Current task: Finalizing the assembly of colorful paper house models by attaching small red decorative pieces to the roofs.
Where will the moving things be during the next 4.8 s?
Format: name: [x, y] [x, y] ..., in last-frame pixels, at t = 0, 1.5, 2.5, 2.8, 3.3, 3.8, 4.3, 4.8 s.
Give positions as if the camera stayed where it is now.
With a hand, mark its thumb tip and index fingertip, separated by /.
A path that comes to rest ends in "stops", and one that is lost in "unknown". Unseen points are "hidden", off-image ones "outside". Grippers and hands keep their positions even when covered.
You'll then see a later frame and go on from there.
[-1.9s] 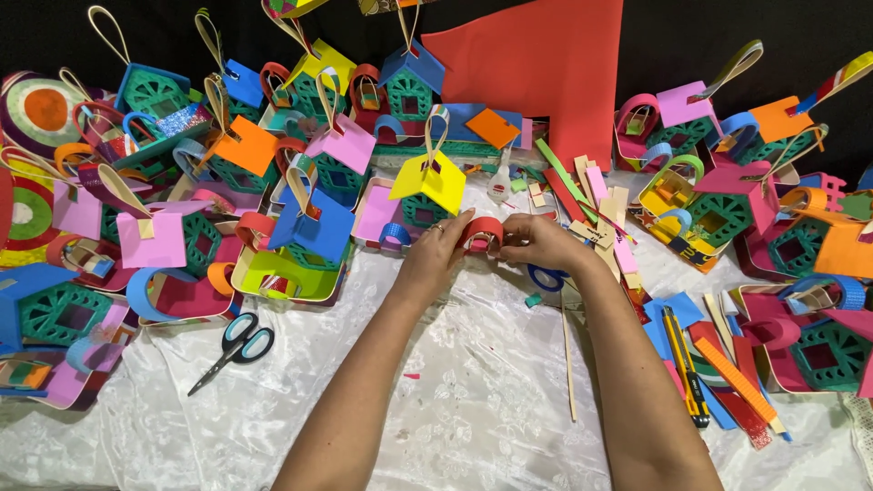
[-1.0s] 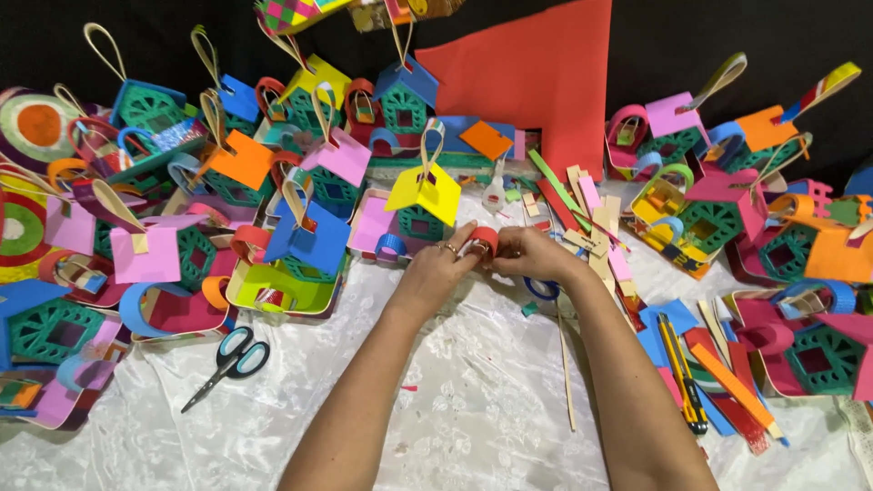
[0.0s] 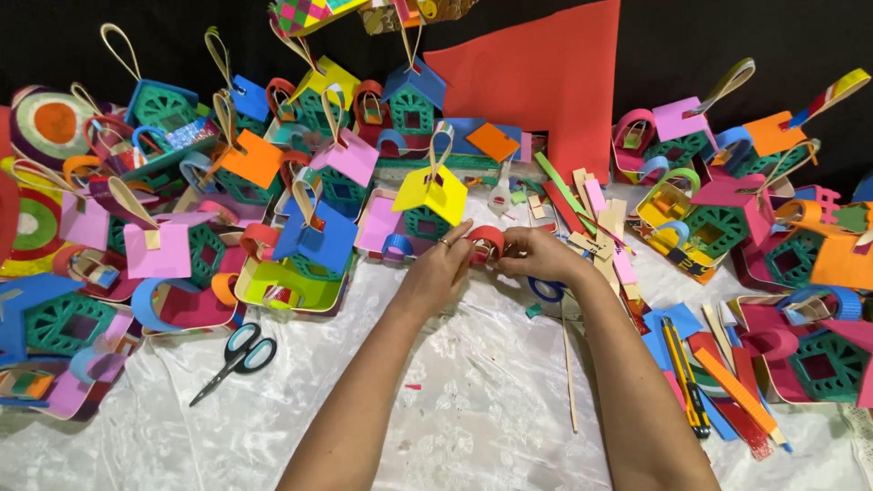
left hand: [469, 263]/[473, 254] [465, 265]/[477, 235] [470, 270]/[478, 254] [460, 271]/[465, 260] [466, 261]/[470, 236] [464, 264]/[480, 224] [491, 268]/[483, 215] [476, 260]/[477, 242]

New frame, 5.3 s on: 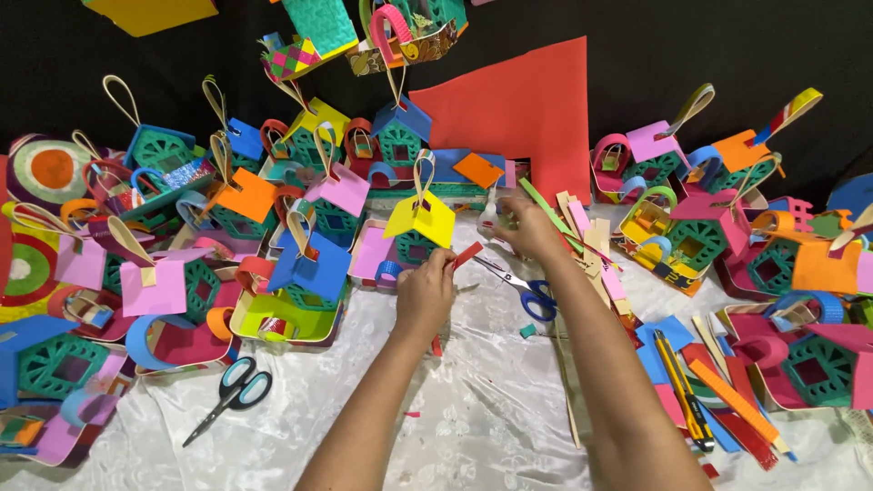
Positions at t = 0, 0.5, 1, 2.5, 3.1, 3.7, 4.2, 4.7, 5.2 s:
red paper strip with miniature swing: [457, 266] [463, 284] [459, 301] stops
small white glue bottle: [488, 218] [510, 226] hidden [520, 203] [518, 201] [519, 202] [519, 201] [528, 203] [535, 206]
right hand: [491, 233]/[498, 204] [503, 237]/[503, 217] [543, 216]/[533, 201] [535, 182]/[532, 184] [530, 180]/[533, 181] [535, 180]/[534, 181] [532, 180]/[535, 182] [545, 186]/[542, 187] [553, 190]/[550, 191]

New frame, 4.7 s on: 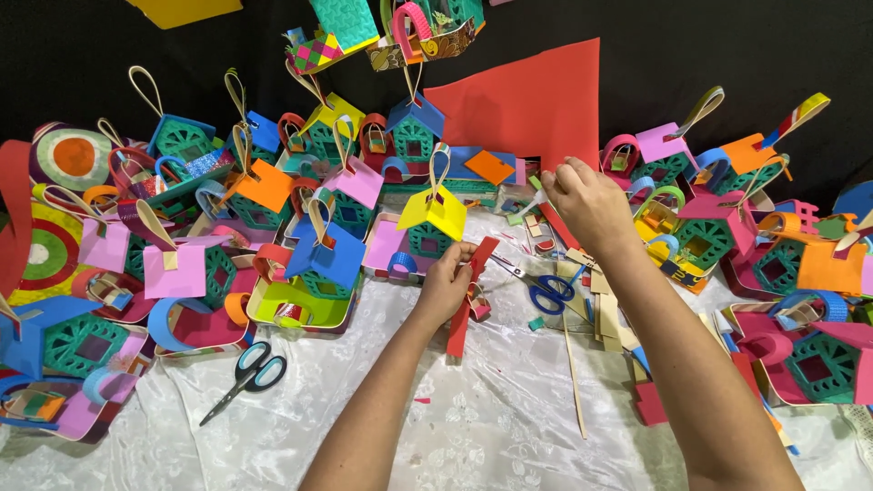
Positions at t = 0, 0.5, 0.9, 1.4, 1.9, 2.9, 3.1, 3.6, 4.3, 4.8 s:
red paper strip with miniature swing: [464, 296] [463, 296] [459, 290] [463, 292] [461, 292] [461, 292] [460, 292] [457, 284] [443, 269] [435, 254]
yellow-roofed house model on pink base: [421, 239] [421, 239] [421, 239] [421, 239] [421, 239] [421, 239] [421, 239] [421, 239] [482, 247] [497, 260]
small white glue bottle: [539, 198] [545, 200] [537, 204] [503, 200] [507, 203] [503, 200] [503, 200] [504, 201] hidden hidden
left hand: [467, 269]/[478, 252] [467, 268]/[478, 251] [461, 262]/[469, 244] [462, 264]/[467, 243] [459, 265]/[464, 245] [461, 263]/[465, 243] [460, 263]/[465, 242] [457, 254]/[457, 235] [447, 241]/[445, 223] [443, 248]/[452, 235]
right hand: [555, 182]/[552, 183] [563, 185]/[560, 187] [538, 215]/[537, 198] [496, 221]/[507, 205] [500, 223]/[510, 210] [505, 219]/[509, 207] [504, 220]/[511, 207] [479, 240]/[485, 227] [510, 261]/[507, 250] [528, 269]/[526, 261]

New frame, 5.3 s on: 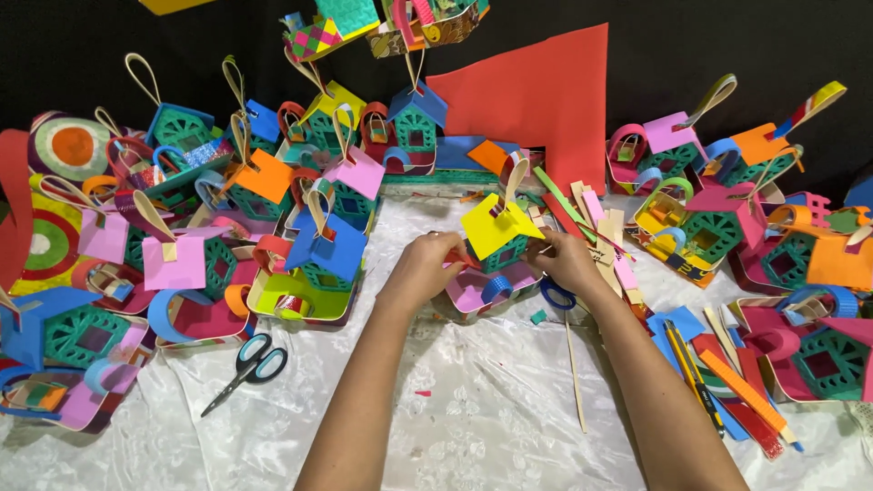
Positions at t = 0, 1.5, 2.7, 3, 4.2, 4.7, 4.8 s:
red paper strip with miniature swing: [456, 254] [399, 281] [400, 290] [401, 292] [451, 245] [460, 230] [462, 229]
left hand: [462, 269]/[463, 260] [467, 257]/[468, 229] [468, 262]/[468, 235] [470, 263]/[467, 234] [440, 259]/[443, 248] [452, 241]/[454, 218] [458, 240]/[457, 215]

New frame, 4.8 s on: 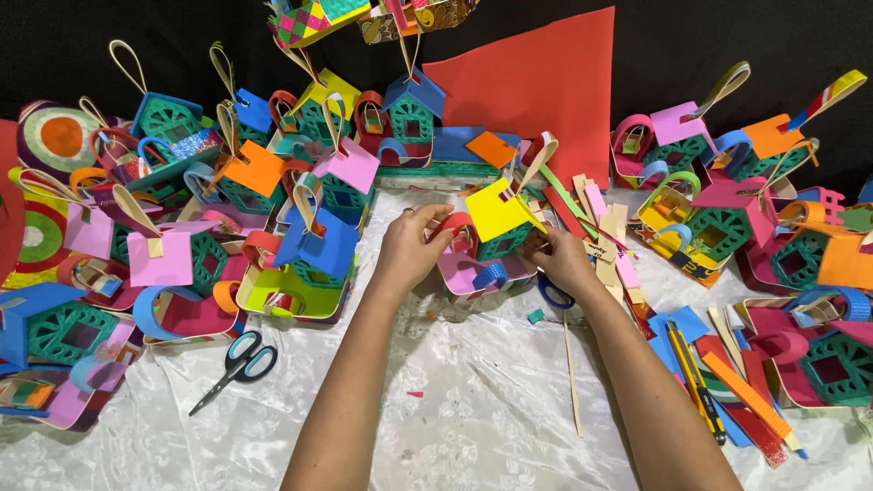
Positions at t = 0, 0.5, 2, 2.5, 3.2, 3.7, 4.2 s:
red paper strip with miniature swing: [456, 226] [462, 223] [439, 229] stops
left hand: [452, 238]/[451, 211] [461, 223]/[455, 201] [438, 245]/[434, 207] [431, 256]/[426, 209] [437, 233]/[435, 203] [426, 236]/[424, 202] [434, 251]/[425, 209]

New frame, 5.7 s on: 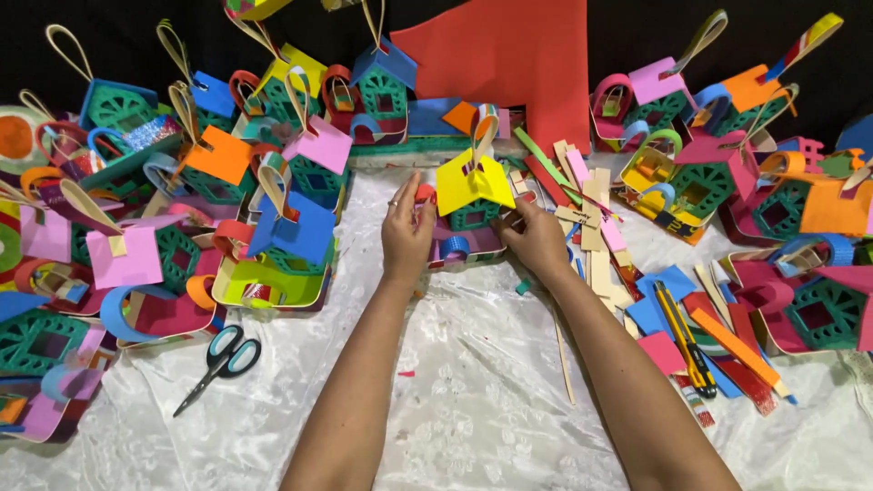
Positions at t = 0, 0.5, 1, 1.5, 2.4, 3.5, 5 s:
left hand: [431, 204]/[418, 173] [402, 210]/[404, 177] [405, 234]/[408, 190] [411, 233]/[406, 186] [416, 235]/[402, 192] [404, 228]/[398, 184] [407, 242]/[406, 204]

